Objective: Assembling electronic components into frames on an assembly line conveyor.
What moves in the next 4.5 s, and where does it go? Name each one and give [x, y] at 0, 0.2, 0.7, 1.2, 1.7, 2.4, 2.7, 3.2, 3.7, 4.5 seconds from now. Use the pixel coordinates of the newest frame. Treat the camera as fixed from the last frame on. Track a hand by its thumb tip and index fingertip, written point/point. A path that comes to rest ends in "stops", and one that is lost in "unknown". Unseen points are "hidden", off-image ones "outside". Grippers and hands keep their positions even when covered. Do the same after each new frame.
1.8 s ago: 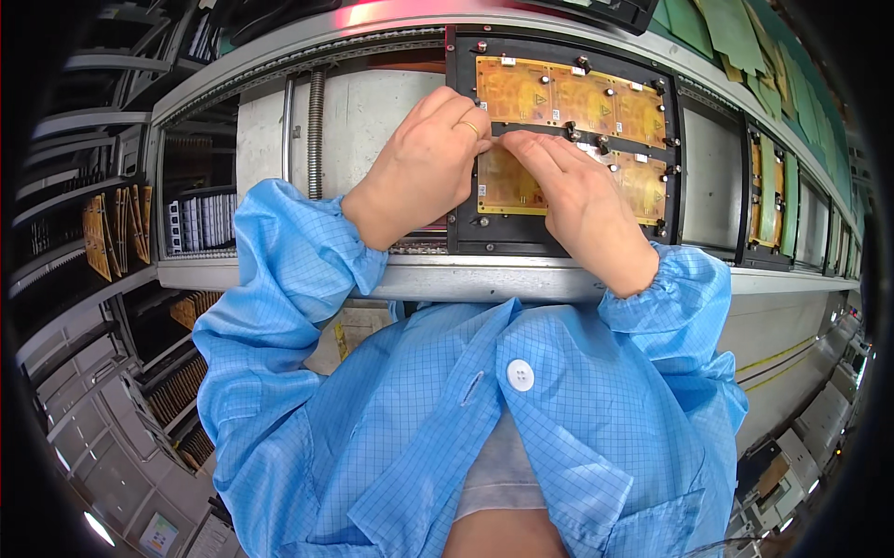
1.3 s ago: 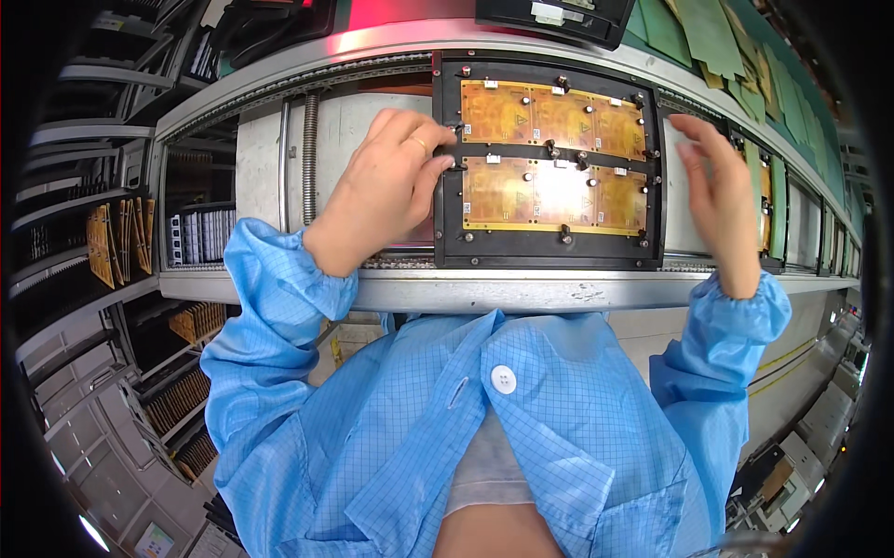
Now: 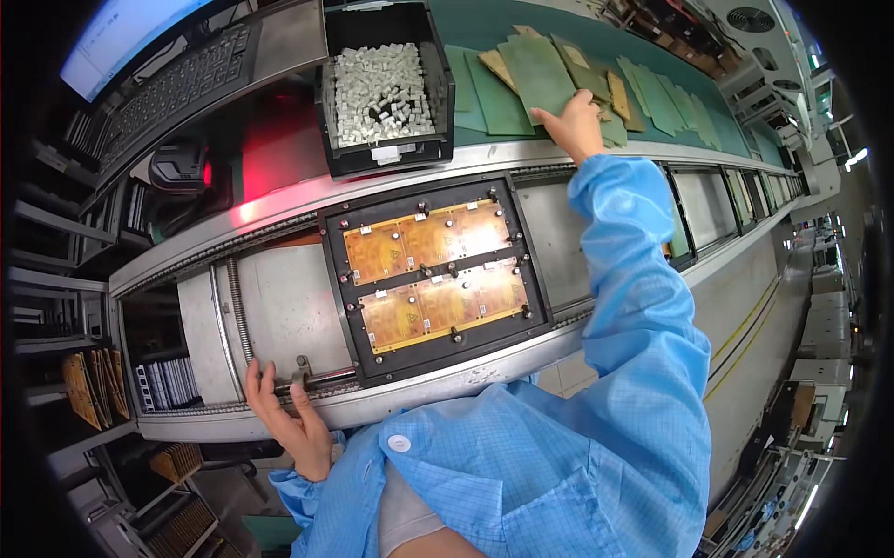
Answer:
thin green sheet: [538, 73] [519, 53] [450, 105] stops
wide tan strip: [500, 68] [500, 68] [511, 75] [533, 89] [410, 260] [395, 271] stops
tan strip: [617, 95] [617, 95] [617, 95] [617, 95] [617, 95] [617, 95] [617, 100] [595, 129] [479, 246] [563, 223]
left hand: [295, 387]/[271, 364] [301, 381]/[286, 362] [300, 385]/[290, 366] [301, 386]/[292, 365] [308, 391]/[305, 370] [294, 391]/[295, 375] [289, 387]/[291, 373] stops
right hand: [540, 109]/[574, 93] [529, 85]/[541, 57] [525, 105]/[542, 99] [533, 101]/[549, 92] [415, 306]/[418, 263] [537, 164]/[548, 147] [612, 108]/[625, 111] [595, 184]/[606, 152] [477, 290]/[483, 259] [473, 292]/[445, 276]

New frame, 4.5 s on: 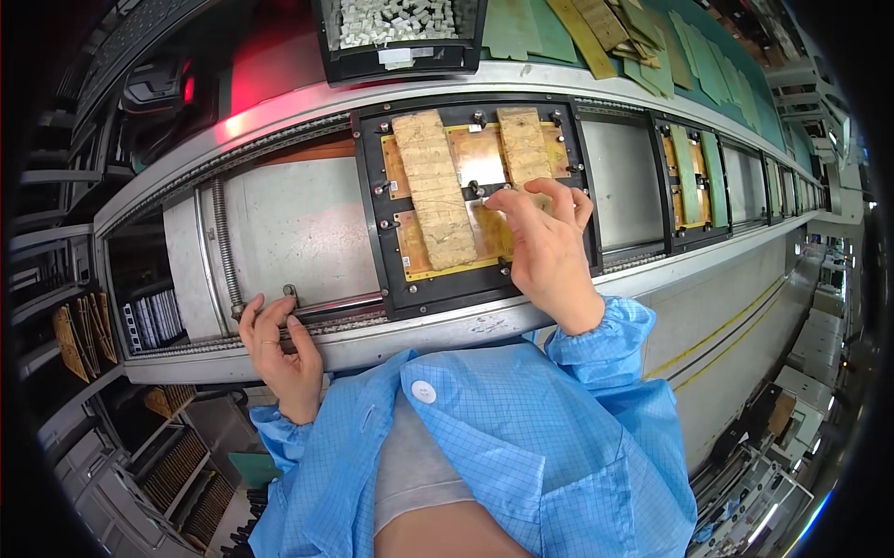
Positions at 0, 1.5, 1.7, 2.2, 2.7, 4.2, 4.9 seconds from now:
black carrier frame loaded with circuit boards: [478, 198] [597, 181] stops
black carrier frame with clamps: hidden hidden hidden outside outside [263, 188] [317, 217]
left hand: [290, 322]/[290, 303] [427, 263]/[450, 218] [197, 381]/[170, 347] outside outside [162, 256]/[155, 213] [225, 245]/[238, 232]
right hand: [523, 225]/[494, 201] [472, 285]/[464, 254] [389, 312]/[361, 286] [400, 255]/[381, 243] [404, 263]/[390, 261] [335, 247]/[344, 104] [391, 167]/[390, 150]

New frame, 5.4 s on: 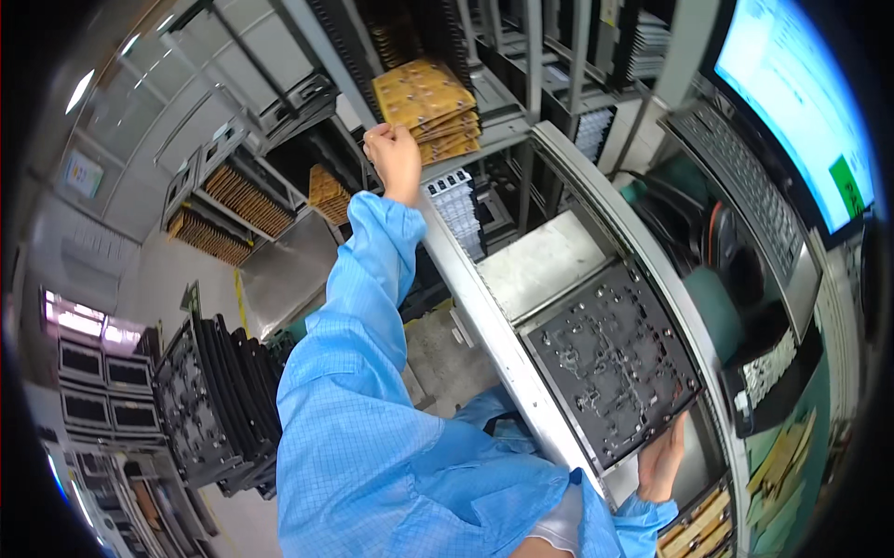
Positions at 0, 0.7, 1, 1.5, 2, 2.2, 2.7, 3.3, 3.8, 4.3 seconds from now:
yellow circuit board: [437, 88] [463, 100] [499, 155] [688, 394] [727, 363] [692, 384] [672, 352] [687, 318] [668, 345] [651, 355]
yellow circuit board: [402, 98] [423, 117] [451, 175] [648, 362] [697, 331] [630, 343] [609, 321] [522, 272] [460, 266] [462, 268]
left hand: [398, 123]/[384, 127] [423, 143]/[426, 152] [442, 218]/[453, 217] [568, 379]/[580, 349] [557, 357]/[572, 332] [610, 385]/[619, 320] [633, 360]/[619, 303] [545, 284]/[515, 246] [483, 281]/[453, 243] [485, 282]/[460, 248]
right hand: [686, 410]/[674, 385] [709, 444]/[707, 426] [708, 450]/[713, 427] [682, 415]/[693, 382] [712, 381]/[732, 354] [654, 441]/[683, 402] [649, 378]/[675, 366] [685, 356]/[703, 343] [677, 350]/[687, 331] [660, 373]/[679, 343]

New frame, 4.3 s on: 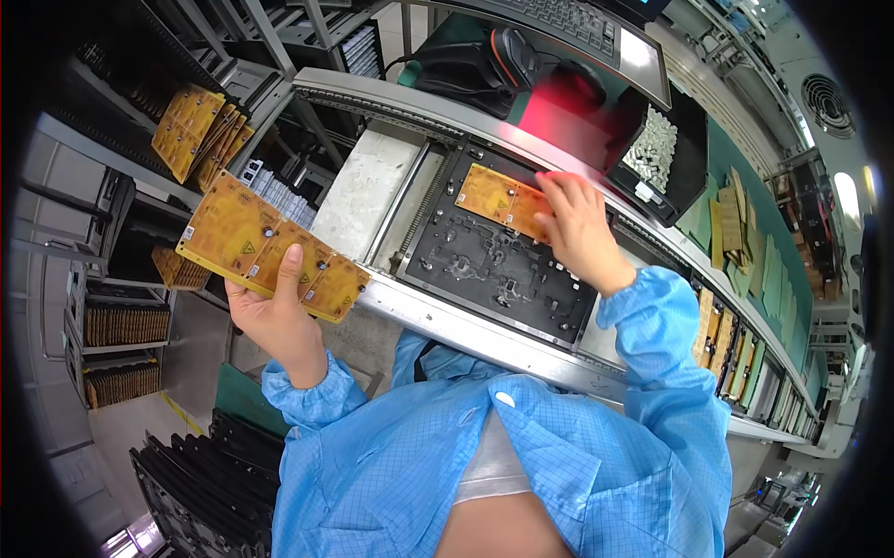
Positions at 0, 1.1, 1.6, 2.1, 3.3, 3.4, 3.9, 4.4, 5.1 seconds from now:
yellow circuit board: [520, 208] [551, 220] stops
yellow circuit board: [271, 250] [519, 232] [504, 266] [537, 273] stops
left hand: [292, 246]/[254, 233] [368, 257]/[340, 217] [330, 261]/[320, 226] [493, 319]/[497, 252] [512, 233]/[525, 229] [514, 234]/[528, 231] [517, 321]/[518, 301] [523, 311]/[519, 301] [437, 280]/[445, 270]
right hand: [541, 218]/[540, 179] [567, 264]/[556, 224] [549, 280]/[535, 245] [543, 334]/[541, 293] [547, 262]/[558, 262] [544, 264]/[555, 268] [598, 307]/[603, 285] [596, 291]/[598, 290] [599, 338]/[597, 334]

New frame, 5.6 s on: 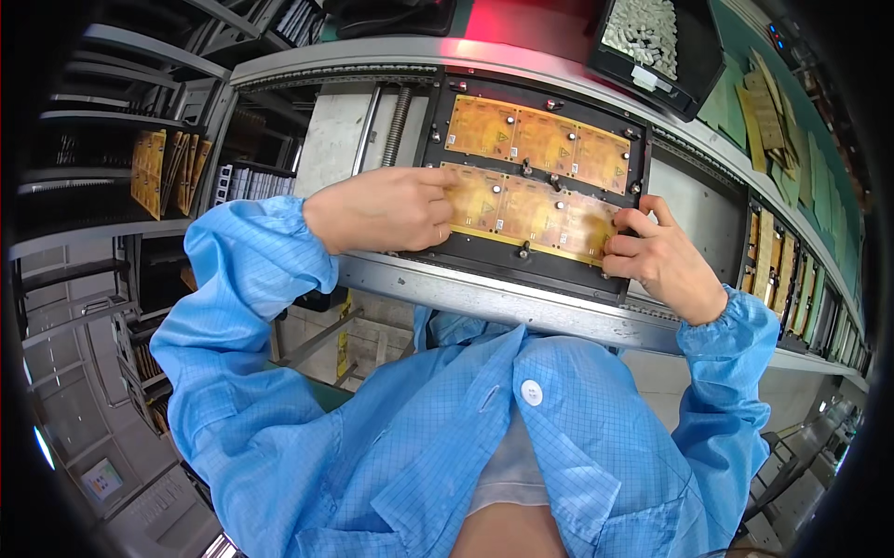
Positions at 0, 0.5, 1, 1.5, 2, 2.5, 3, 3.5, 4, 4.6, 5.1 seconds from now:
left hand: [416, 227]/[424, 220] [417, 178]/[431, 171] [439, 146]/[426, 130] [441, 147]/[443, 131] [446, 95]/[442, 86] [465, 100]/[449, 100] [515, 169]/[493, 110] [517, 179]/[497, 112] [519, 188]/[502, 113] [514, 189]/[495, 116] [522, 191]/[500, 118]
right hand: [625, 272]/[616, 265] [615, 261]/[583, 239] [601, 268]/[580, 242] [594, 269]/[583, 242] [585, 272]/[579, 239] [584, 270]/[579, 237] [558, 112]/[574, 107] [642, 110]/[661, 121] [636, 141]/[653, 152] [639, 192]/[641, 181] [665, 126]/[657, 108]

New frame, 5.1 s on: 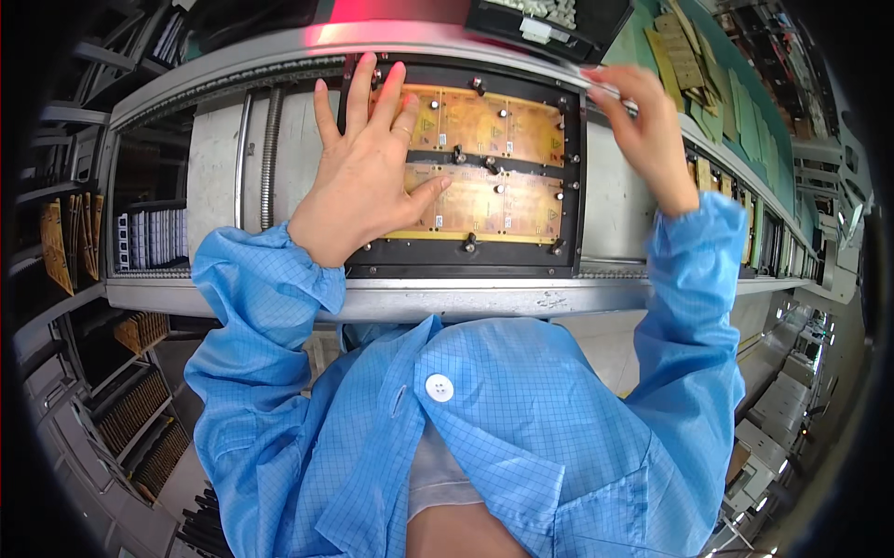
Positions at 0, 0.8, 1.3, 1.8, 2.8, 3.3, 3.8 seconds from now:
small white connector: hidden hidden [456, 112] [454, 128] [460, 91] [455, 92] [451, 93]
small white connector: hidden hidden [455, 112] [461, 114] [585, 158] [614, 163] [611, 157]
small white connector: hidden hidden [458, 112] [427, 124] stops
small white connector: hidden hidden [451, 111] [466, 159] stops
left hand: [440, 178]/[406, 100] [276, 211]/[270, 188] [276, 211]/[274, 193] [291, 192]/[289, 173] [445, 93]/[449, 80] [440, 96]/[443, 86] [430, 88]/[444, 80]
right hand: [593, 89]/[583, 70] outside [462, 117]/[450, 114] [479, 130]/[478, 118] [584, 165]/[571, 151] [612, 170]/[600, 153] [616, 159]/[600, 137]

